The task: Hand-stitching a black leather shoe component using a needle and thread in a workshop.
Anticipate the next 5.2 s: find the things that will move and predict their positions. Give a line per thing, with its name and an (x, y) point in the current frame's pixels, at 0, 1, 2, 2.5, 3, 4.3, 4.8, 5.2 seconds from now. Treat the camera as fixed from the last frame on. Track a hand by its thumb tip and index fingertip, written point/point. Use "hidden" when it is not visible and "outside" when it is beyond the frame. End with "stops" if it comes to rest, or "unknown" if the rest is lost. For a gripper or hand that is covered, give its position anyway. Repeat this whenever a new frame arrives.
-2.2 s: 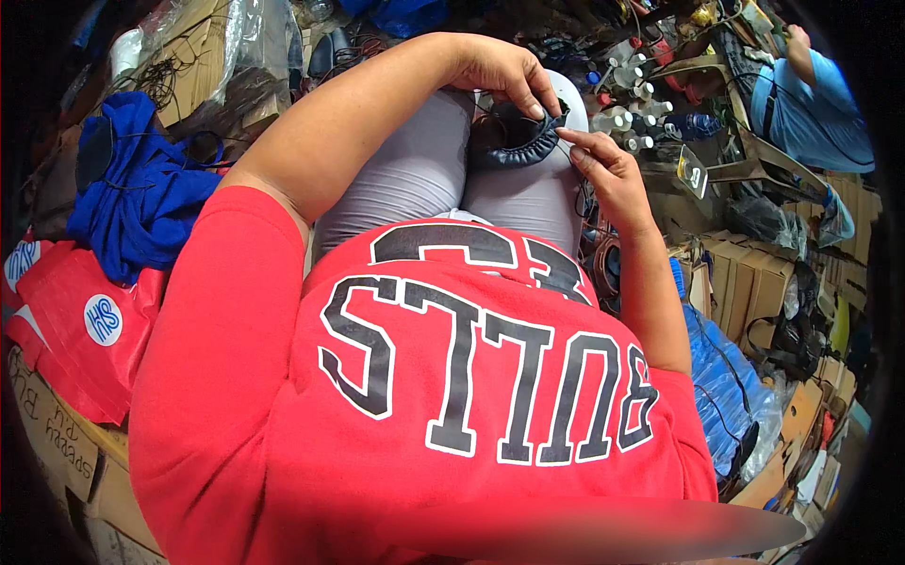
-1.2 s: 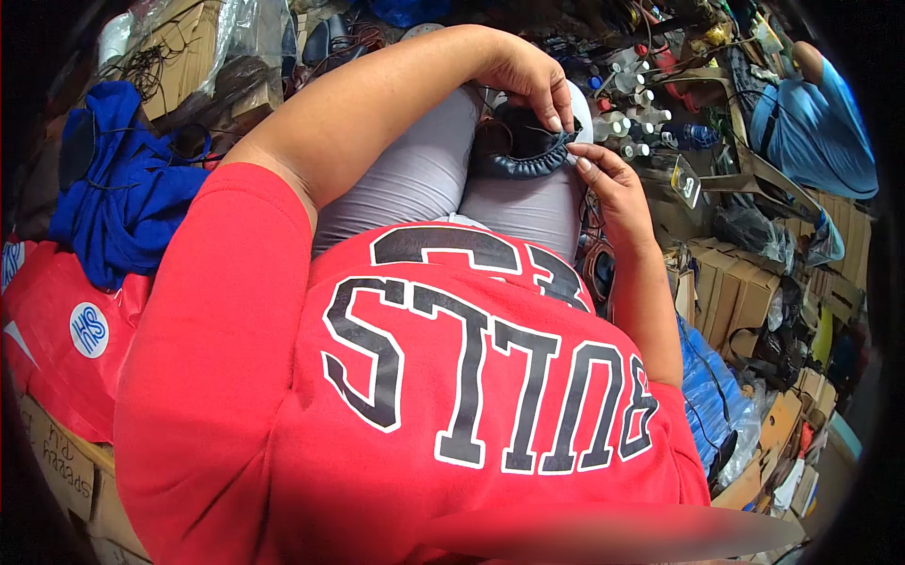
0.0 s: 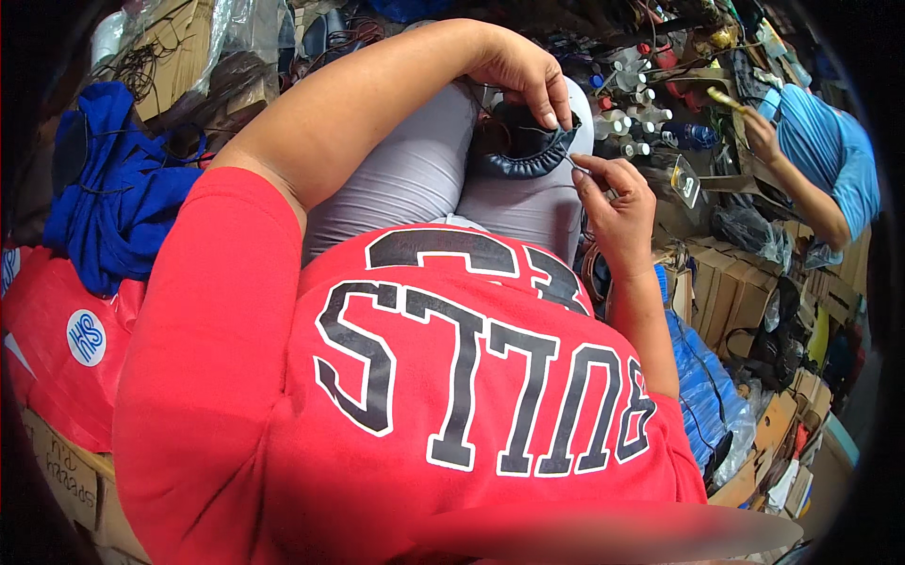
black stitching thread: (580, 212) (582, 216) hidden hidden (576, 201) (574, 178) (576, 176) (574, 183)
left hand: (551, 135)/(561, 133) (541, 126)/(561, 131) (552, 136)/(567, 137) (552, 137)/(567, 136) (546, 118)/(559, 108) (511, 118)/(535, 121) (530, 121)/(547, 123) (503, 126)/(540, 129)
right hand: (579, 176)/(578, 160) (573, 171)/(574, 157) (583, 170)/(571, 151) (577, 177)/(569, 154) (574, 164)/(570, 147) (596, 171)/(568, 145) (583, 158)/(564, 138) (569, 167)/(558, 142)

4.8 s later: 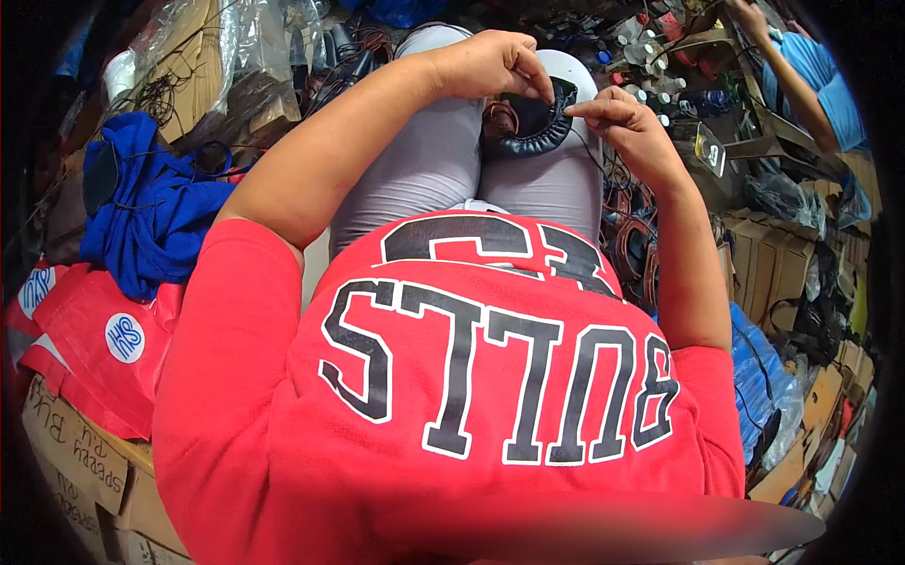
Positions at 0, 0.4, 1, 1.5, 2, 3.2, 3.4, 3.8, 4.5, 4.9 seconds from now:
black stitching thread: (587, 147) (587, 155) (587, 158) (588, 150) (587, 159) (586, 140) (587, 137) (586, 138) (586, 124) (573, 104)
left hand: (532, 99)/(549, 99) (508, 108)/(543, 106) (540, 102)/(544, 93) (526, 65)/(530, 54) (527, 111)/(540, 102) (520, 93)/(532, 95) (524, 93)/(529, 91) (444, 75)/(445, 70) (282, 46)/(290, 32) (215, 22)/outside
right hand: (592, 129)/(569, 112) (579, 139)/(564, 116) (569, 133)/(559, 112) (577, 139)/(563, 112) (571, 139)/(560, 111) (642, 143)/(642, 145) (631, 106)/(637, 107) (600, 128)/(599, 128) (651, 160)/(647, 142) (714, 232)/(720, 214)

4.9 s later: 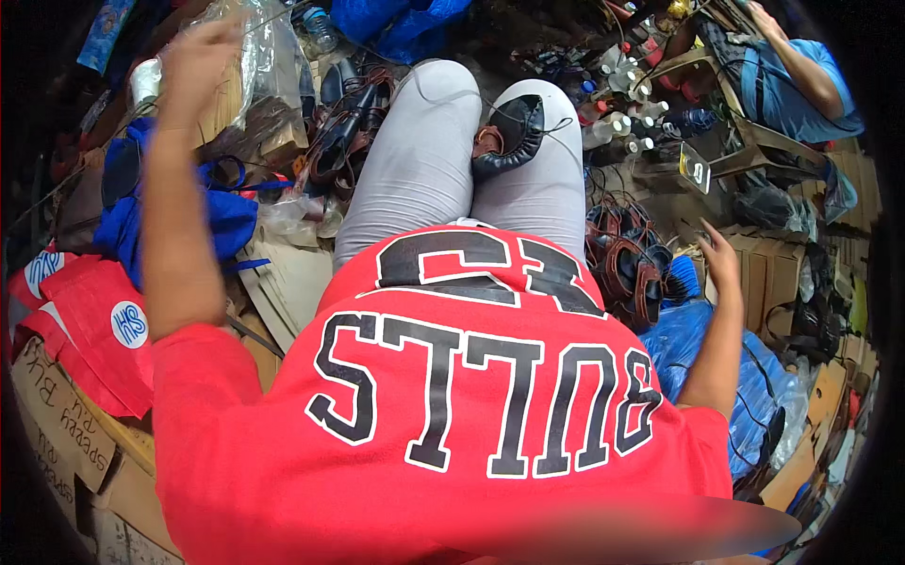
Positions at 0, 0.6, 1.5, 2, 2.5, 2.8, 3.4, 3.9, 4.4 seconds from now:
black leather shoe upper: (511, 134) (511, 134) (517, 142) (520, 145) (518, 147) (516, 139) (519, 138) (519, 138) (523, 147)
black stitching thread: (561, 127) (573, 144) (571, 151) (576, 174) (566, 159) (561, 150) (564, 140) (574, 149) (576, 165)
left hand: (253, 34)/(263, 12) (359, 91)/(354, 107) (546, 131)/(542, 126) (541, 133)/(554, 129) (532, 138)/(555, 136) (514, 120)/(518, 95) (487, 44)/(466, 80) (510, 92)/(514, 83) (556, 138)/(553, 123)
right hand: (705, 251)/(710, 233) (606, 151)/(603, 167) (574, 128)/(571, 123) (571, 154)/(567, 143) (575, 143)/(561, 140) (574, 133)/(569, 133) (632, 115)/(624, 150) (625, 127)/(614, 124) (614, 152)/(627, 167)

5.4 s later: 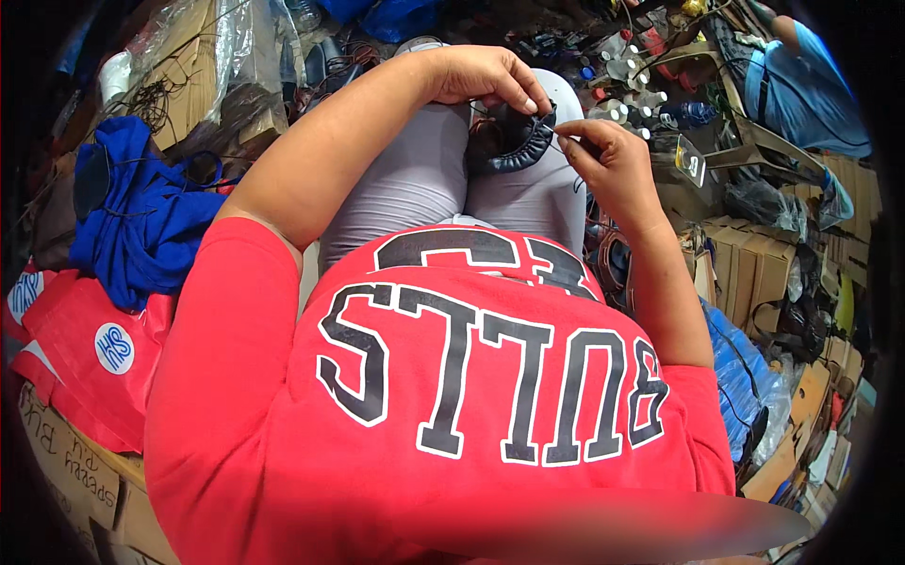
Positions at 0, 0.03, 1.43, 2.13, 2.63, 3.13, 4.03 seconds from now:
black stitching thread: (578, 184) (578, 183) (574, 162) stops
left hand: (536, 117)/(548, 112) (535, 117)/(547, 113) (541, 129)/(553, 125) (479, 118)/(505, 113) (499, 120)/(519, 114) (504, 121)/(523, 116) (528, 129)/(531, 121)
right hand: (566, 143)/(561, 129) (566, 142)/(562, 130) (574, 142)/(565, 132) (568, 159)/(557, 138) (591, 157)/(558, 131) (576, 145)/(557, 132) (556, 142)/(550, 127)

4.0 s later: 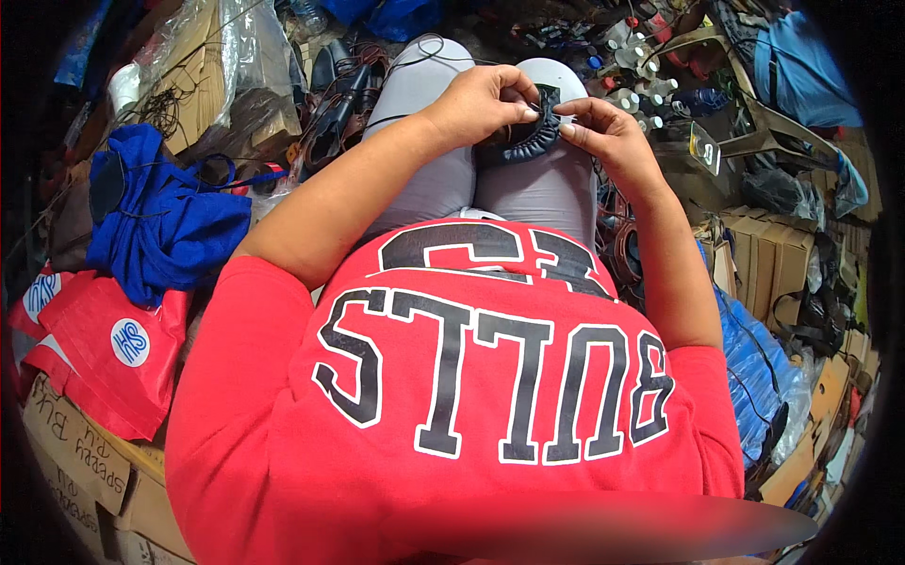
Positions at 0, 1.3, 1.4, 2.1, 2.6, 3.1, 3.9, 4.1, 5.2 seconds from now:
black stitching thread: (580, 155) (568, 140) (566, 138) (517, 116) (571, 127) (571, 126) (575, 127) (572, 127) (580, 155)
left hand: (534, 118)/(536, 109) (504, 108)/(513, 103) (494, 104)/(502, 101) (474, 133)/(471, 144) (225, 83)/(221, 69) (266, 89)/(266, 53) (388, 47)/(390, 17) (531, 101)/(536, 77) (539, 119)/(551, 112)
right hand: (562, 129)/(555, 114) (571, 118)/(572, 119) (572, 120)/(569, 118) (556, 125)/(547, 128) (723, 199)/(726, 186) (725, 200)/(731, 189) (633, 139)/(622, 120) (583, 110)/(577, 98) (576, 136)/(565, 128)

